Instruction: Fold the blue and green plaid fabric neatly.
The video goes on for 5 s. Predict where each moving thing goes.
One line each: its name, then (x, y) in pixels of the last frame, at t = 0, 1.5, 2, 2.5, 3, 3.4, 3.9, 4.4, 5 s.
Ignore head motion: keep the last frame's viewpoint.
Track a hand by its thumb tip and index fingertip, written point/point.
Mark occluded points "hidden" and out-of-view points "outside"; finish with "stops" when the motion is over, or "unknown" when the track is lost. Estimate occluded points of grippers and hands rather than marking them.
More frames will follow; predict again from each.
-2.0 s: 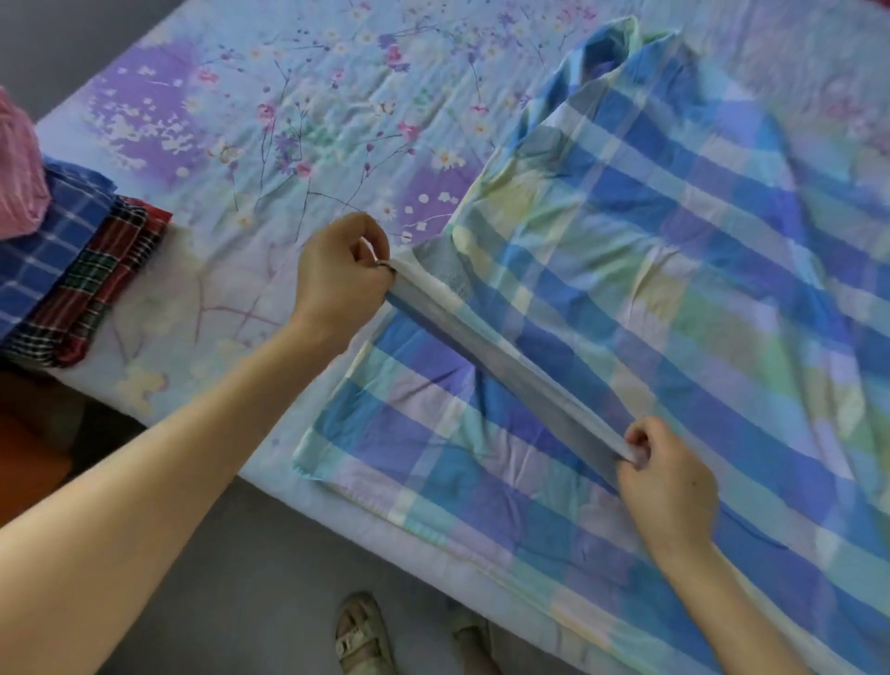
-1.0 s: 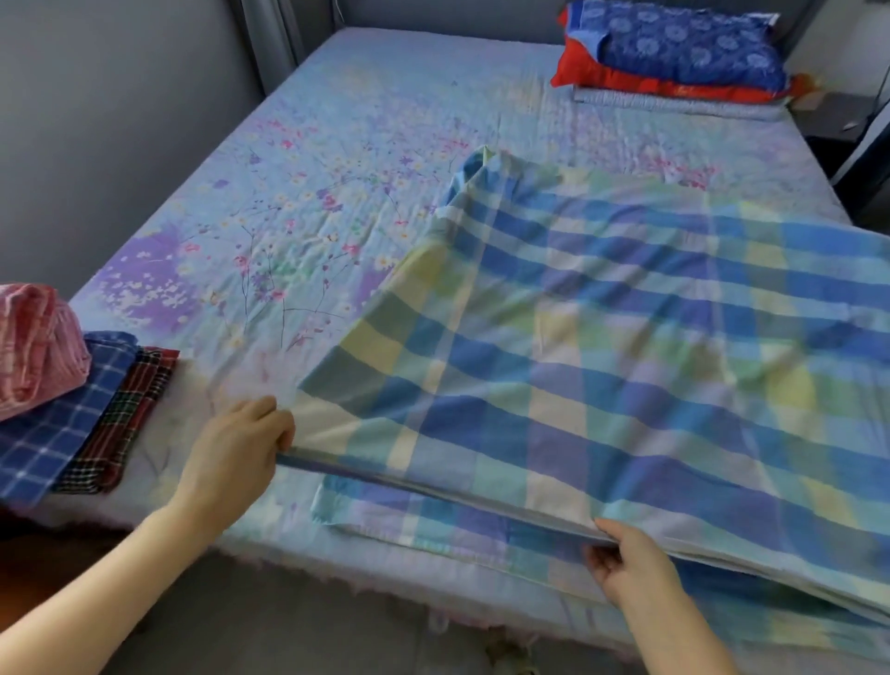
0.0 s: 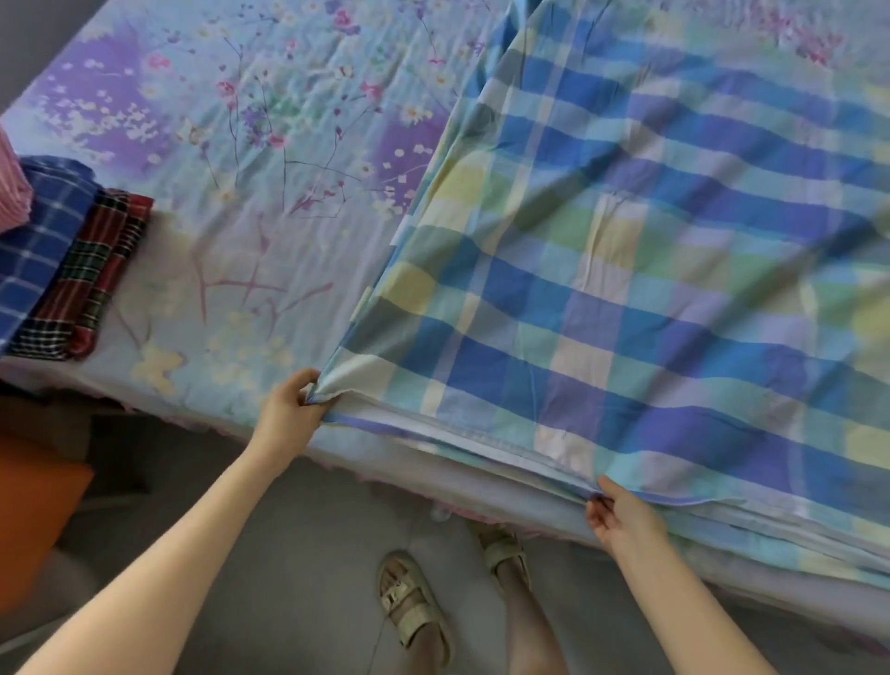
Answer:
blue and green plaid fabric: (681, 278) (651, 333) (651, 333) (606, 223) (603, 223) (603, 220) (609, 207) (605, 213) (610, 187)
left hand: (330, 398)/(332, 393) (407, 191)/(417, 188) (495, 4)/(497, 7) outside outside/(518, 3) outside outside outside outside
right hand: (592, 482)/(599, 488) (632, 203)/(630, 211) (621, 86)/(642, 60) (607, 100)/(621, 70) (609, 70)/(631, 51) (609, 71)/(629, 54) (610, 67)/(626, 52) (608, 51)/(616, 34) outside

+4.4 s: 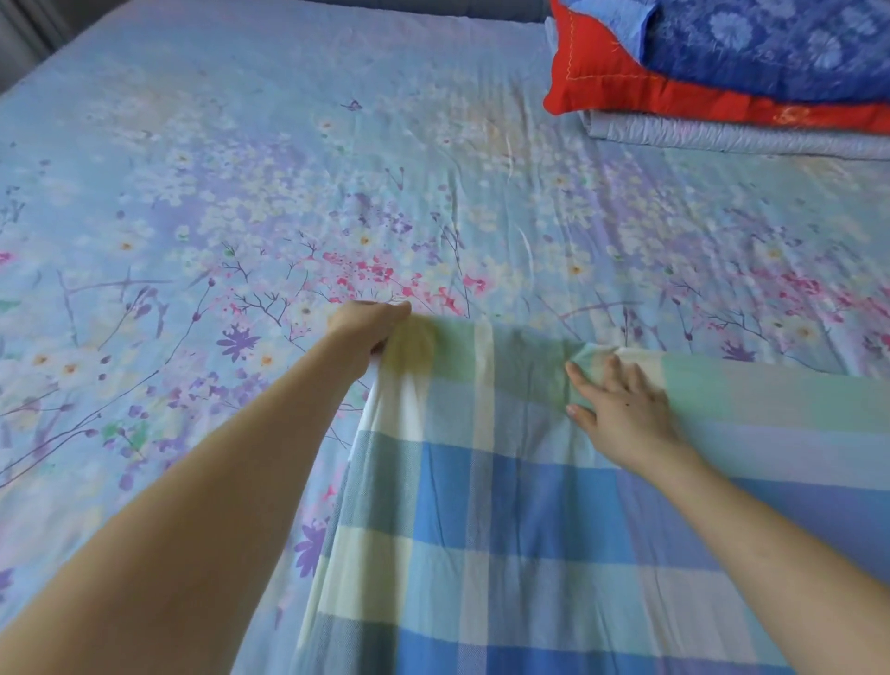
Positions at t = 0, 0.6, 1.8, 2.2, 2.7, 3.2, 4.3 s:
blue and green plaid fabric: (612, 557) (609, 520) outside outside outside outside outside
left hand: (410, 307)/(400, 321) (398, 227)/(379, 264) (476, 451)/(457, 403) outside outside unknown
right hand: (564, 403)/(565, 360) (664, 302)/(664, 307) (745, 644)/(759, 586) outside outside unknown

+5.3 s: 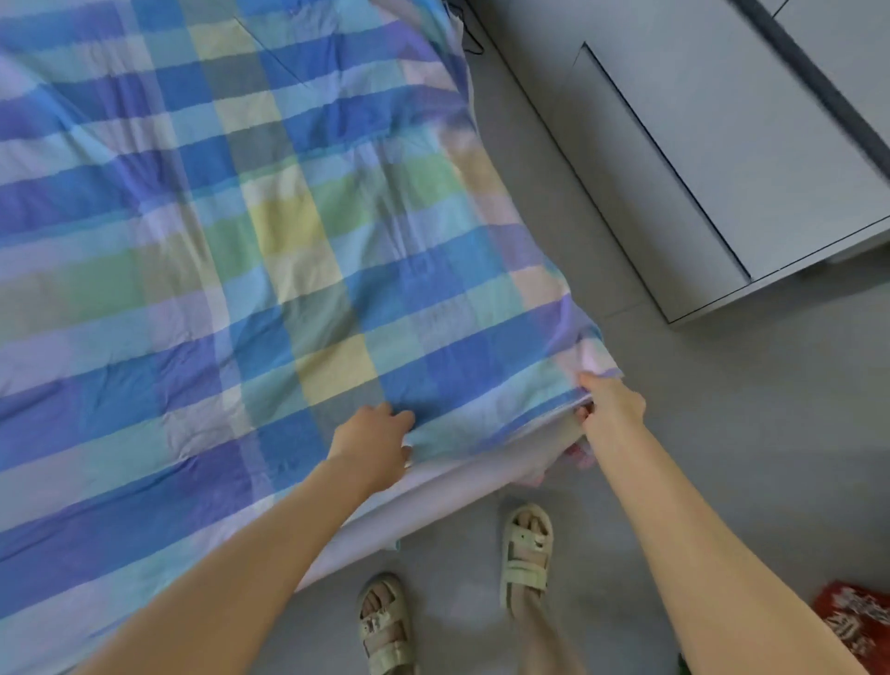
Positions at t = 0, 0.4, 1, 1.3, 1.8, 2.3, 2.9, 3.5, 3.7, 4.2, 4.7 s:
blue and green plaid fabric: (209, 264) (249, 271) (201, 278) (179, 297) (179, 297) (179, 297) outside outside outside outside outside
left hand: (407, 437)/(403, 423) (518, 473)/(509, 434) (590, 383)/(569, 387) (535, 288)/(515, 273) (504, 188)/(486, 187) (468, 59)/(444, 50) (391, 36)/(371, 28) outside outside outside outside

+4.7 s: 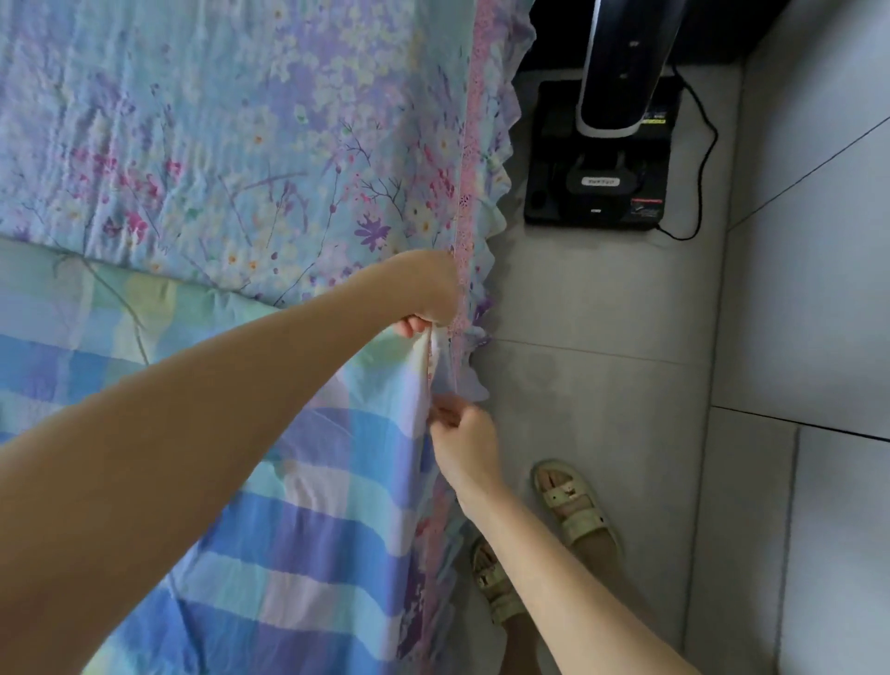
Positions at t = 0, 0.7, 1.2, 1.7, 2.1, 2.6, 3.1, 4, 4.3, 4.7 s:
blue and green plaid fabric: (264, 529) (102, 398) (96, 402) (115, 569) (37, 621) outside (66, 558) outside outside (21, 584)
left hand: (424, 306)/(431, 320) (388, 304)/(377, 314) (396, 287)/(387, 295) (329, 308)/(322, 321) (263, 293)/(261, 301) (268, 435)/(257, 451) (409, 422)/(383, 405) (189, 372)/(199, 401) (269, 415)/(266, 405) (299, 484)/(298, 454)
right hand: (433, 409)/(422, 406) (419, 399)/(423, 355) (409, 385)/(418, 362) (318, 483)/(305, 494) (261, 502)/(254, 531) (218, 538)/(191, 496) (413, 366)/(412, 385) (368, 392)/(374, 394) (378, 353)/(387, 364) (403, 387)/(381, 375)

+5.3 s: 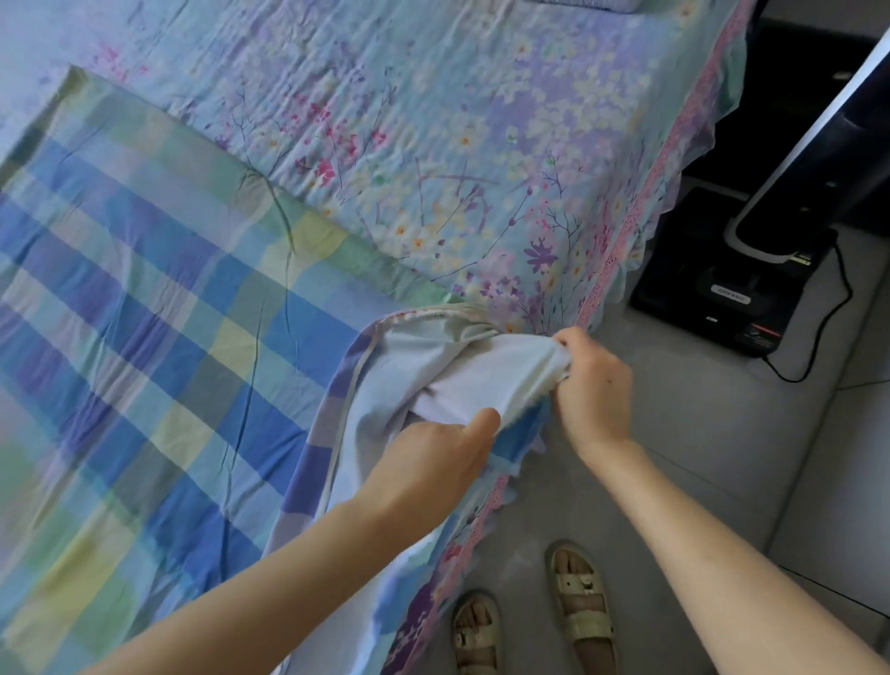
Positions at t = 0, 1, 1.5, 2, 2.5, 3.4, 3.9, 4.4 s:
blue and green plaid fabric: (153, 431) (294, 324) (260, 394) (305, 319) (343, 306) outside outside outside
left hand: (479, 435)/(476, 435) (609, 320)/(592, 329) (540, 372)/(533, 394) (485, 290)/(489, 278) (483, 271)/(480, 277) (196, 568)/(186, 575) outside outside
right hand: (564, 365)/(555, 354) (607, 352)/(621, 353) (629, 372)/(615, 374) (603, 356)/(591, 342) (614, 353)/(585, 334) (209, 584)/(168, 580) outside outside

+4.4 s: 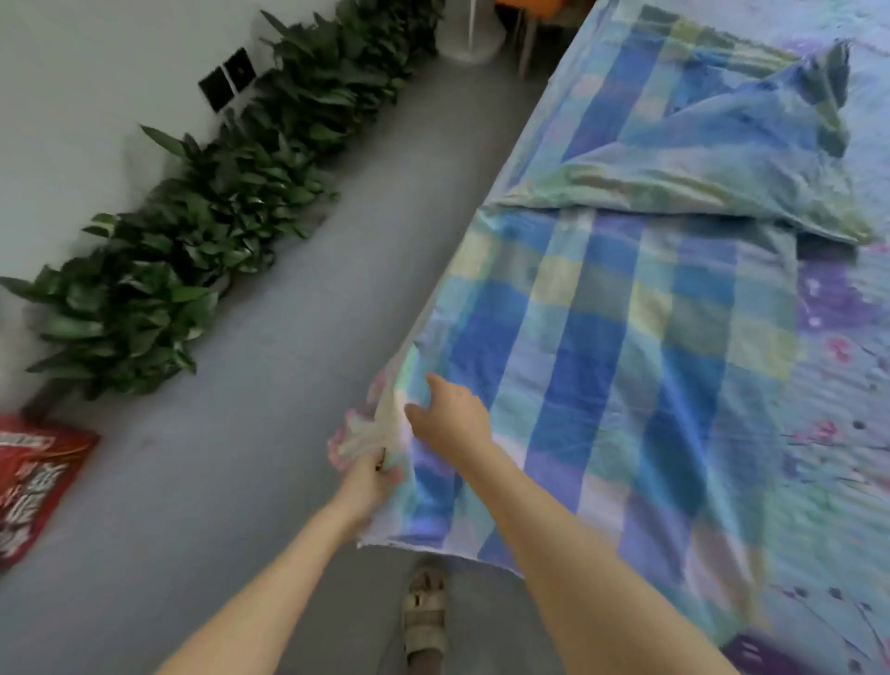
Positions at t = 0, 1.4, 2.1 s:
blue and green plaid fabric: (640, 278) (577, 317) (670, 252)
left hand: (399, 468)/(406, 457) (395, 481)/(387, 479) (424, 449)/(434, 463)
right hand: (415, 405)/(428, 386) (472, 513)/(462, 502) (462, 449)/(463, 456)

